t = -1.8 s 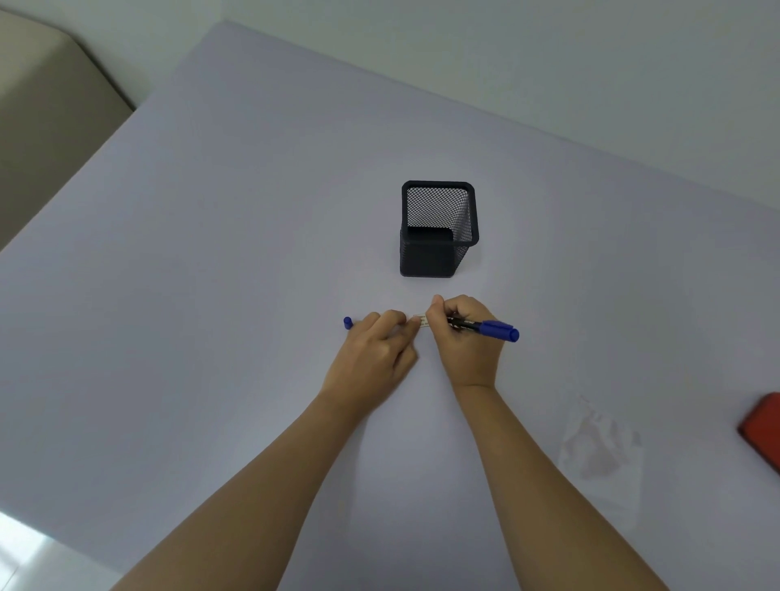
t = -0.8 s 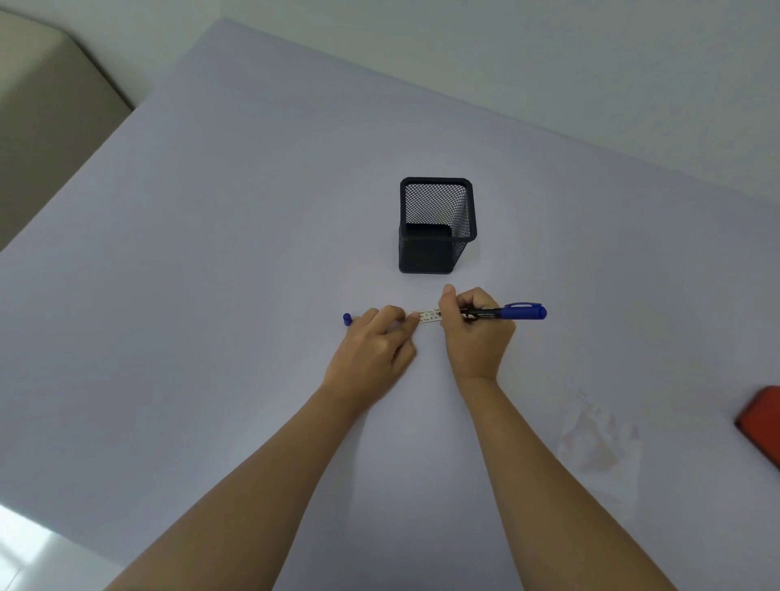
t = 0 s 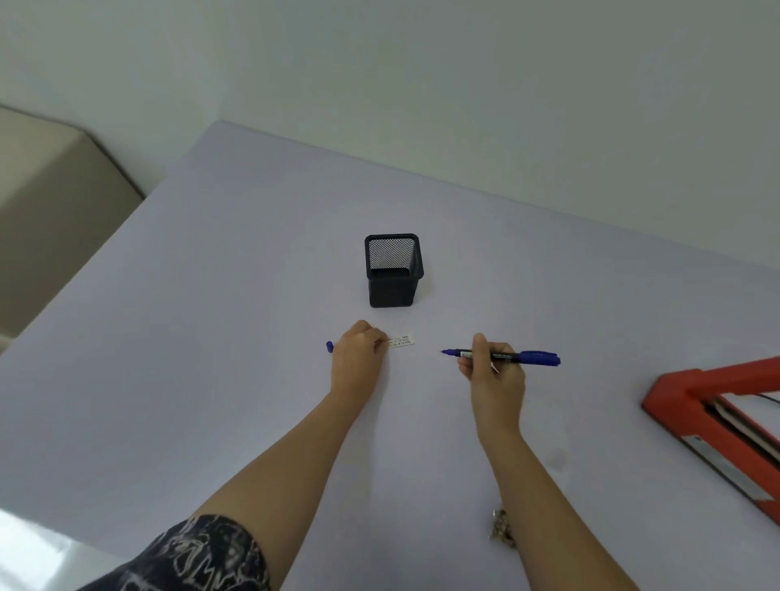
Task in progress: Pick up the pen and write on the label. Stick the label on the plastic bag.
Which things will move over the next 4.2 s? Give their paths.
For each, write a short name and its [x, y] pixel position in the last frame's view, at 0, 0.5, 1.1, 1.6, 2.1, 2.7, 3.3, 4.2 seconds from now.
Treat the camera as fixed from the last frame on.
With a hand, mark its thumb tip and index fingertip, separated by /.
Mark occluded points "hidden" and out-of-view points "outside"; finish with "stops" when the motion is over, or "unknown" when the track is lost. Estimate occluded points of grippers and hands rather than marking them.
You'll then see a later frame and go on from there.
blue marker pen: [501, 356] [481, 358] [465, 354] [456, 358] [440, 336] [401, 260] stops
small blue pen cap: [330, 346] [355, 347] [390, 348] [399, 354] [390, 343] hidden hidden hidden
left hand: [378, 340]/[383, 339] [342, 350]/[344, 348] [376, 343]/[386, 339] [389, 334]/[393, 364] [375, 325]/[388, 359] [366, 268]/[367, 274] [362, 267]/[362, 260] [380, 356]/[383, 350]
right hand: [481, 334]/[473, 346] [460, 338]/[456, 350] [445, 334]/[444, 345] [427, 343]/[435, 355] [458, 311]/[451, 319] [399, 243]/[404, 242] [417, 235]/[424, 218] [403, 346]/[410, 332]

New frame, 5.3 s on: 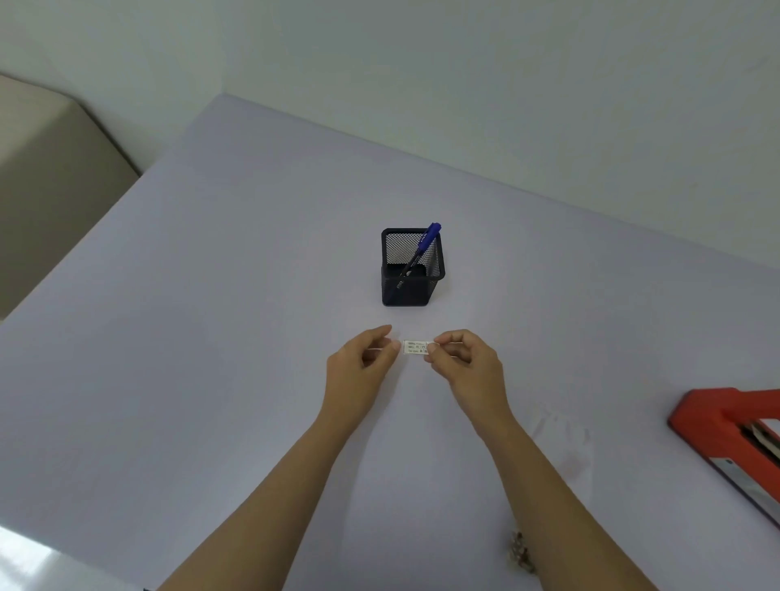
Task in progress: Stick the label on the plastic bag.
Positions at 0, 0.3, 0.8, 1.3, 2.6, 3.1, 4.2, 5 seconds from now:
small white written label: [417, 347] [420, 352] [435, 360] [448, 363] [401, 374] [563, 425] [564, 447] [563, 447]
left hand: [392, 342]/[388, 324] [405, 357]/[405, 334] [413, 363]/[423, 346] [425, 363]/[440, 357] [379, 372]/[388, 368] [542, 422]/[555, 419] [544, 432]/[545, 427] [548, 439]/[544, 423]
right hand: [433, 348]/[435, 345] [436, 353]/[440, 350] [451, 357]/[456, 357] [465, 364]/[470, 363] [425, 373]/[432, 360] [606, 481]/[611, 463] [584, 471]/[572, 448] [579, 470]/[567, 449]

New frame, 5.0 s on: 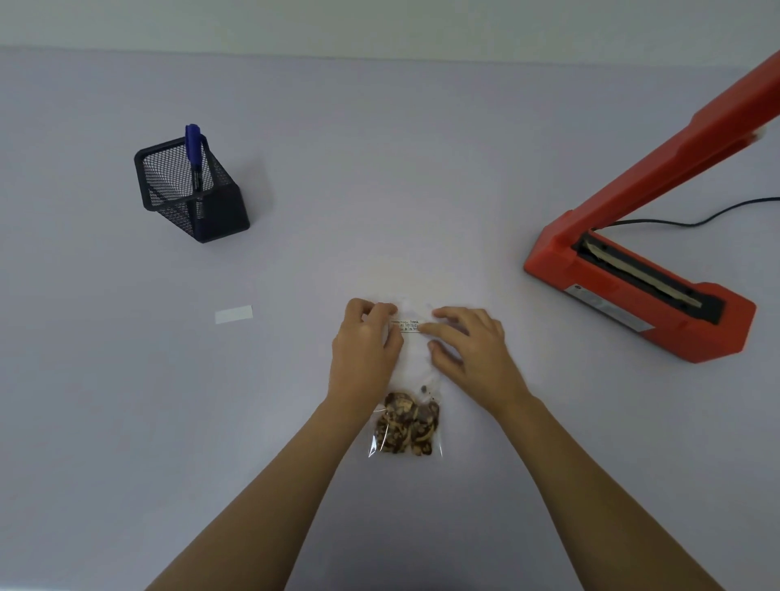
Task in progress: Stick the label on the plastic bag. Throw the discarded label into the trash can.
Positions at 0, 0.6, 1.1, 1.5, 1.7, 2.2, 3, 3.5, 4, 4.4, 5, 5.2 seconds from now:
small white written label: [408, 327] [410, 326] [410, 326] [410, 326] [410, 326] [410, 326] [410, 326] [410, 326] [407, 241] [379, 68] [391, 80] [387, 81]
clear plastic bag of dried food: [407, 398] [407, 398] [407, 398] [407, 398] [407, 398] [407, 398] [407, 398] [407, 398] [403, 299] [378, 134] [388, 130] [385, 124]
left hand: [394, 323]/[392, 309] [407, 336]/[403, 320] [396, 337]/[394, 320] [392, 335]/[392, 319] [391, 341]/[394, 324] [391, 341]/[396, 325] [392, 334]/[394, 319] [382, 379]/[358, 344] [383, 295]/[355, 260] [358, 128]/[333, 102] [366, 111]/[352, 98] [365, 107]/[346, 99]
right hand: [432, 343]/[421, 327] [432, 343]/[421, 325] [433, 343]/[423, 325] [434, 342]/[424, 324] [435, 341]/[423, 321] [437, 344]/[418, 315] [438, 341]/[424, 318] [441, 376]/[471, 328] [408, 303]/[447, 248] [382, 134]/[421, 86] [383, 112]/[423, 99] [397, 101]/[422, 81]

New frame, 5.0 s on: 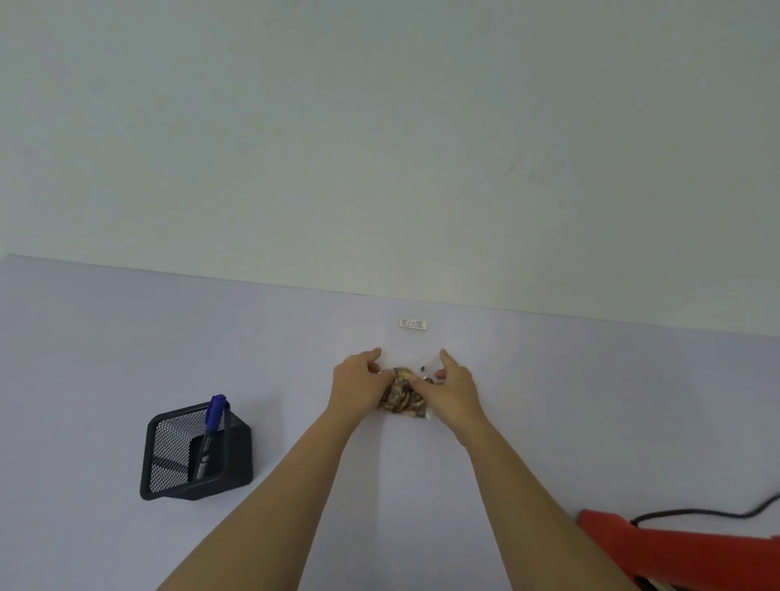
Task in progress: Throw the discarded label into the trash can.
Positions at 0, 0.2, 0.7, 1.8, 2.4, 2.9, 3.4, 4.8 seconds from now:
blue marker pen: [208, 439] [208, 439] [208, 439] [360, 277] [353, 287] stops
black mesh pen holder: [199, 452] [199, 452] [199, 452] [351, 293] stops
left hand: [390, 367]/[376, 346] [390, 371]/[371, 353] [242, 432]/[133, 410] [384, 277]/[313, 245] outside/[227, 574] outside outside/[214, 590] unknown
right hand: [406, 371]/[443, 350] [422, 367]/[444, 344] [348, 494]/[365, 439] [349, 488]/[381, 429] [350, 491]/[381, 433] [350, 495]/[380, 439] outside/[318, 557] unknown

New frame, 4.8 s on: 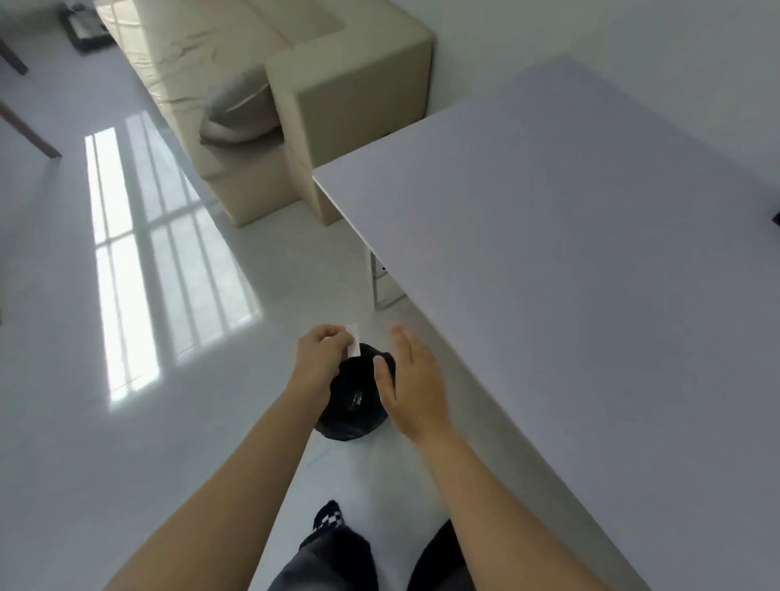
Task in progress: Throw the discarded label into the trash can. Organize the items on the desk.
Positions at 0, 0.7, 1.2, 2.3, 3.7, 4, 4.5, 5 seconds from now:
white label backing strip: [352, 340] [329, 392] hidden hidden hidden hidden hidden hidden
left hand: [350, 340]/[353, 338] [324, 391]/[329, 388] [335, 392]/[335, 389] [603, 297]/[608, 323] outside outside outside outside
right hand: [381, 354]/[395, 326] [364, 399]/[377, 378] [372, 406]/[383, 389] [705, 362]/[754, 338] outside outside outside outside

